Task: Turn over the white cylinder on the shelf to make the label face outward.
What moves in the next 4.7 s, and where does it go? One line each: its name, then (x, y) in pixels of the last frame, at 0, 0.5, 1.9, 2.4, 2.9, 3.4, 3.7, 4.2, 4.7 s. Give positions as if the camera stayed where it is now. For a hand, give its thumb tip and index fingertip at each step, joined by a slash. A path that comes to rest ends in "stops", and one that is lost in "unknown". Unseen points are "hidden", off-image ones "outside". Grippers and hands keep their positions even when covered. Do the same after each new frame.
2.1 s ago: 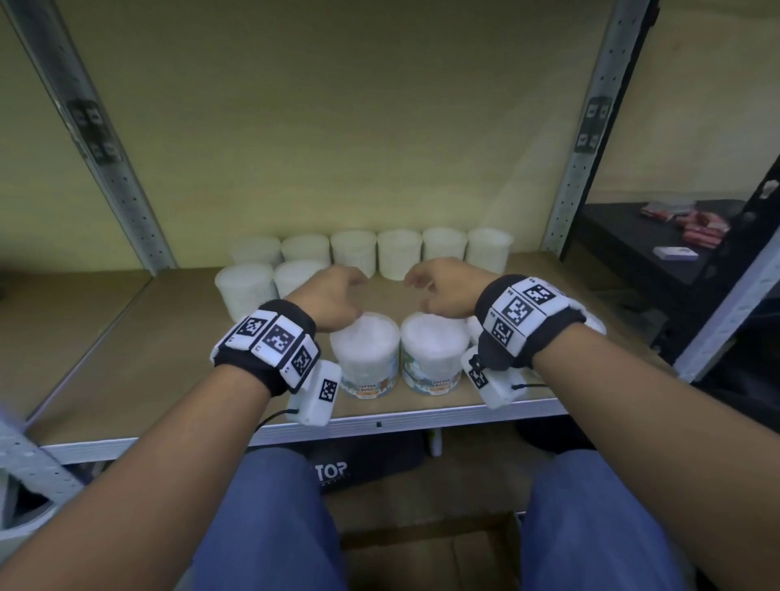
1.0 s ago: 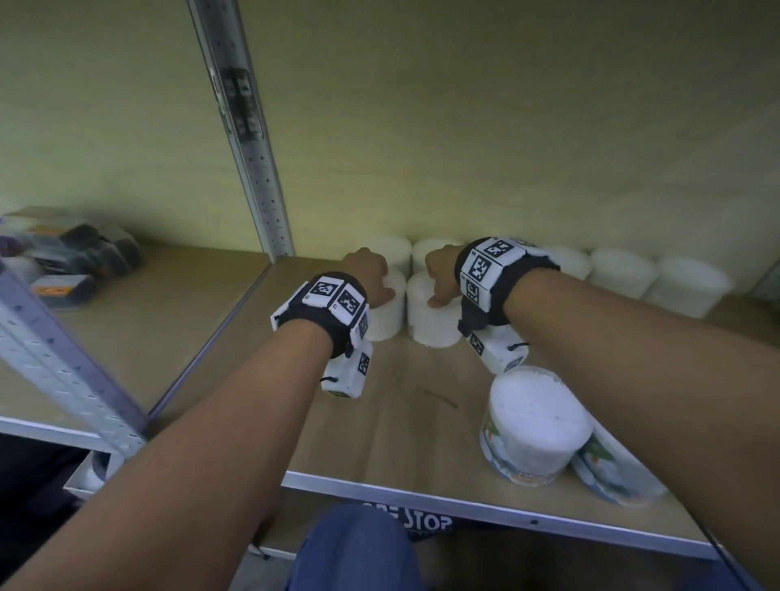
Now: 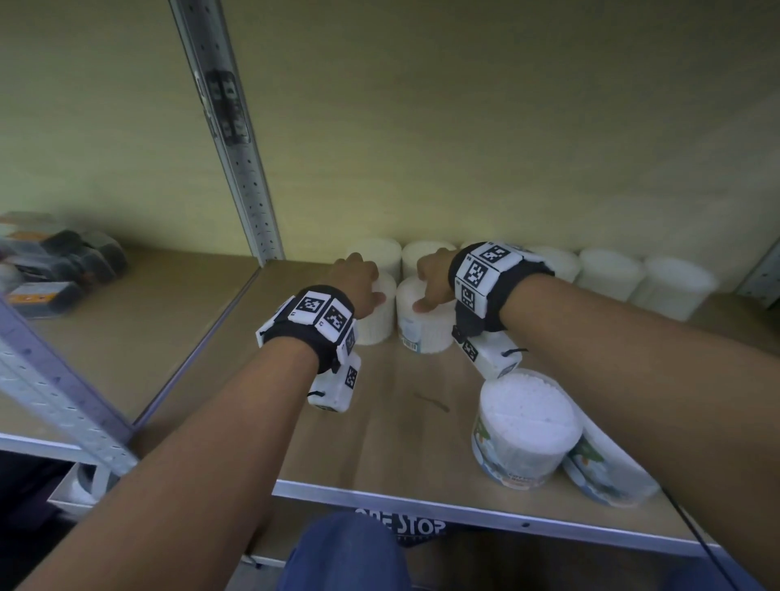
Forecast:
right hand: (409, 311)/(422, 279) (438, 303)/(414, 276) (435, 310)/(411, 280) (433, 306)/(415, 271) stops

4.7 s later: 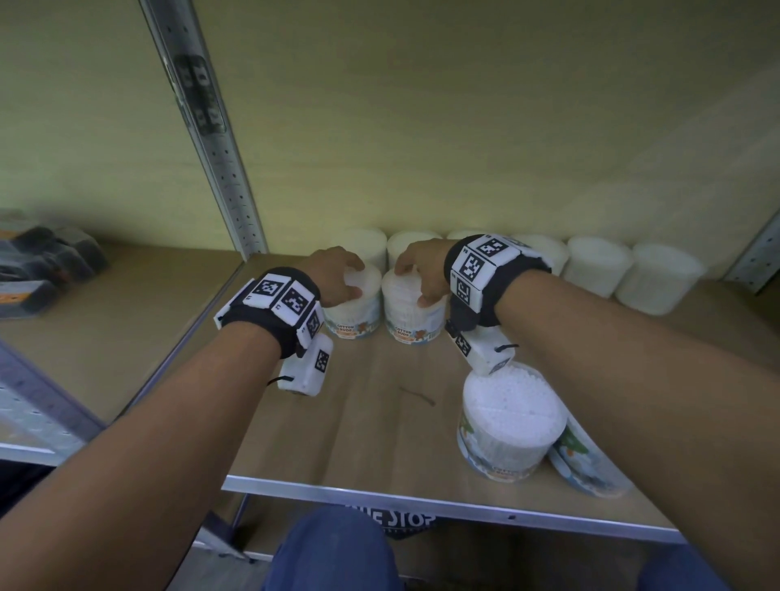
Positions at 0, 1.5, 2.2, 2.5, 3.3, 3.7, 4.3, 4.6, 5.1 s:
white cylindrical cotton swab tub: (355, 306) (329, 389) (326, 424) (327, 425) hidden hidden hidden hidden hidden
white cylindrical cotton swab tub: (414, 308) (409, 381) (415, 411) (414, 411) (418, 442) hidden hidden hidden hidden
left hand: (360, 287)/(358, 259) (332, 374)/(340, 333) (334, 410)/(342, 362) (338, 375)/(352, 339) (586, 260)/(578, 235) (620, 255)/(604, 232) (617, 258)/(598, 237) stops
right hand: (415, 296)/(400, 260) (426, 391)/(385, 343) (435, 439)/(386, 382) (427, 410)/(403, 353) (677, 253)/(675, 246) (679, 254)/(683, 241) (660, 265)/(670, 249) (679, 273)/(666, 251) (653, 258)/(677, 253)

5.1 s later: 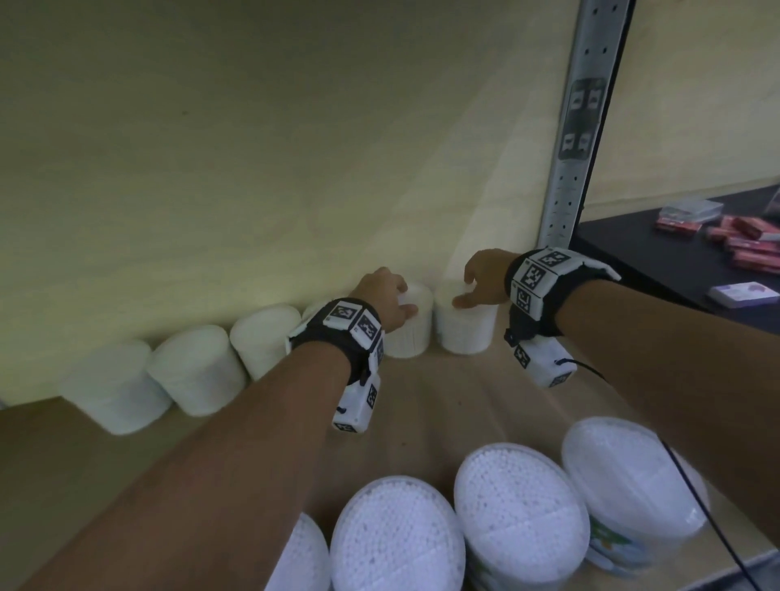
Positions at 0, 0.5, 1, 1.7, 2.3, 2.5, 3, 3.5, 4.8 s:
right hand: (447, 296)/(473, 282) (465, 299)/(457, 278) (450, 298)/(462, 276) (448, 293)/(463, 274) (459, 287)/(449, 273) (442, 295)/(459, 273) (463, 298)/(447, 275) stops

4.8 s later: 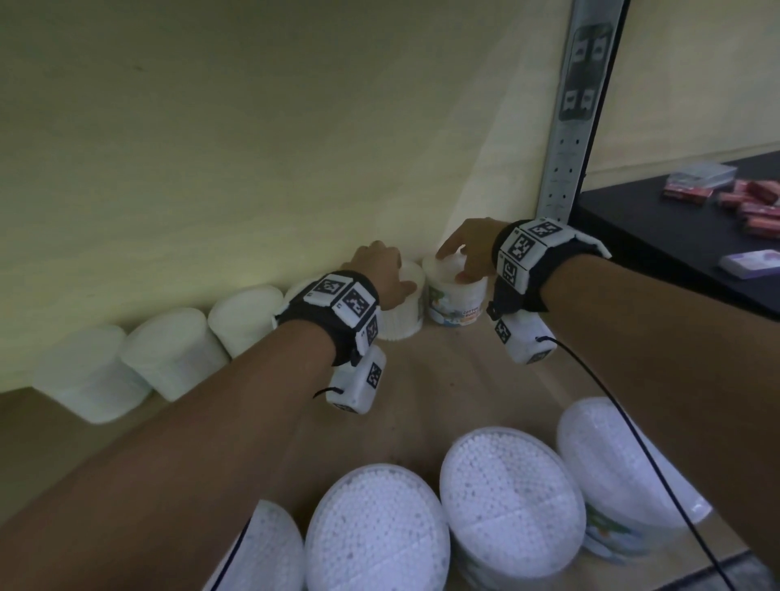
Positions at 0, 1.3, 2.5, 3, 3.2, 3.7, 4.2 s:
white cylindrical cotton swab tub: (455, 292) (455, 292) (461, 300) (491, 346) (506, 367) (519, 376) (529, 381)
white cylindrical cotton swab tub: (401, 306) (398, 303) (398, 315) (417, 358) (426, 379) (445, 391) (449, 393)
left hand: (413, 282)/(394, 261) (400, 268)/(390, 253) (405, 293)/(404, 268) unknown
right hand: (453, 272)/(438, 252) (452, 269)/(439, 249) (458, 281)/(445, 255) (494, 331)/(471, 297) (512, 344)/(483, 308) (539, 392)/(502, 344) (535, 415)/(495, 337)

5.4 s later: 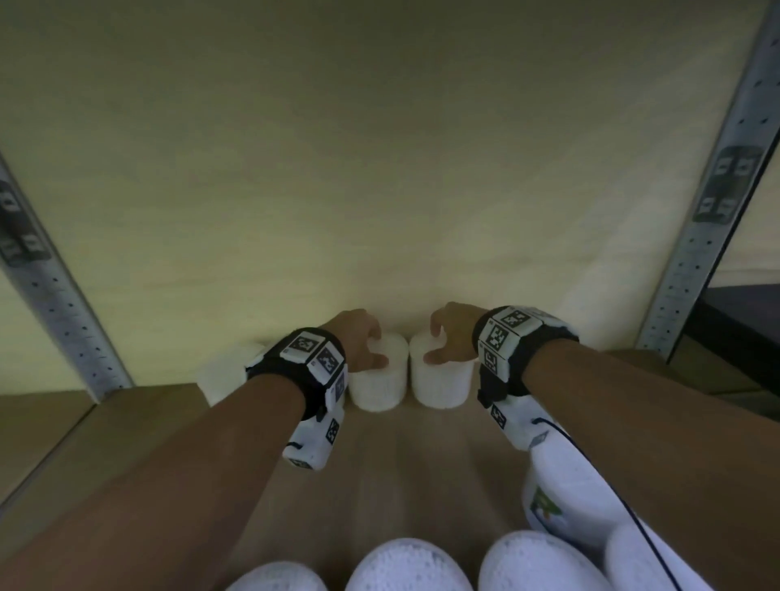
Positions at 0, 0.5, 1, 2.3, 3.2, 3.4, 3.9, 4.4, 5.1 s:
right hand: (422, 356)/(437, 333) (423, 356)/(434, 328) (445, 354)/(423, 333) (423, 353)/(441, 333) (426, 354)/(438, 325) (441, 355)/(428, 325) (431, 356)/(421, 331) (441, 359)/(421, 334) (440, 350)/(432, 328)

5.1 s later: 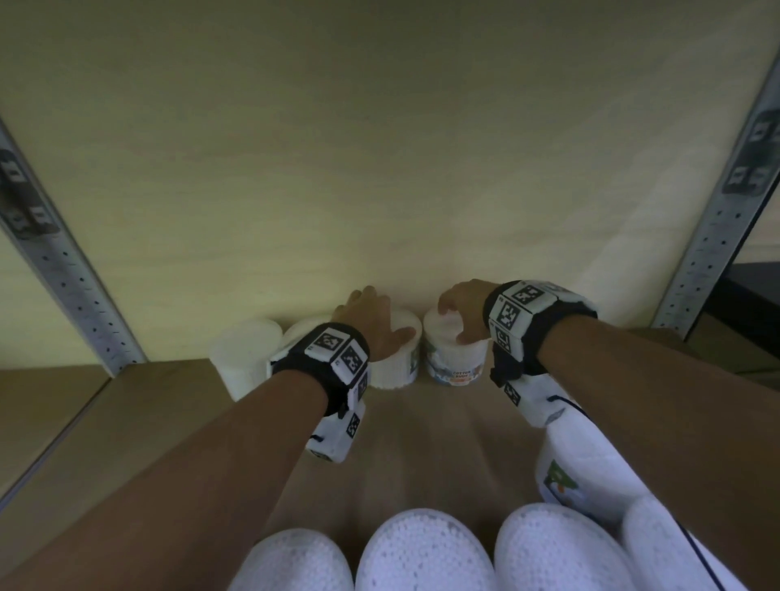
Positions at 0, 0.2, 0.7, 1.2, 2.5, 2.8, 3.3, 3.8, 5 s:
white cylindrical cotton swab tub: (456, 350) (456, 350) (456, 350) (457, 350) (465, 385) (476, 423) (495, 460) (495, 468) (495, 468)
white cylindrical cotton swab tub: (394, 355) (394, 355) (395, 353) (396, 353) (398, 390) (400, 431) (413, 465) (401, 471) (401, 471)
white cylindrical cotton swab tub: (303, 329) (303, 329) (303, 329) (303, 329) (303, 329) (303, 329) (303, 329) (303, 329) (315, 364)
left hand: (412, 327)/(385, 307) (412, 329)/(387, 305) (406, 321)/(395, 303) (400, 333)/(399, 307) (420, 362)/(400, 339) (425, 406)/(406, 372) (437, 465)/(411, 421) (416, 436)/(393, 393) (253, 354)/(253, 334)
right hand: (453, 326)/(444, 305) (450, 331)/(440, 300) (451, 330)/(443, 304) (451, 328)/(442, 302) (469, 368)/(453, 329) (480, 436)/(452, 370) (506, 484)/(475, 413) (481, 426)/(466, 376) (300, 350)/(326, 324)

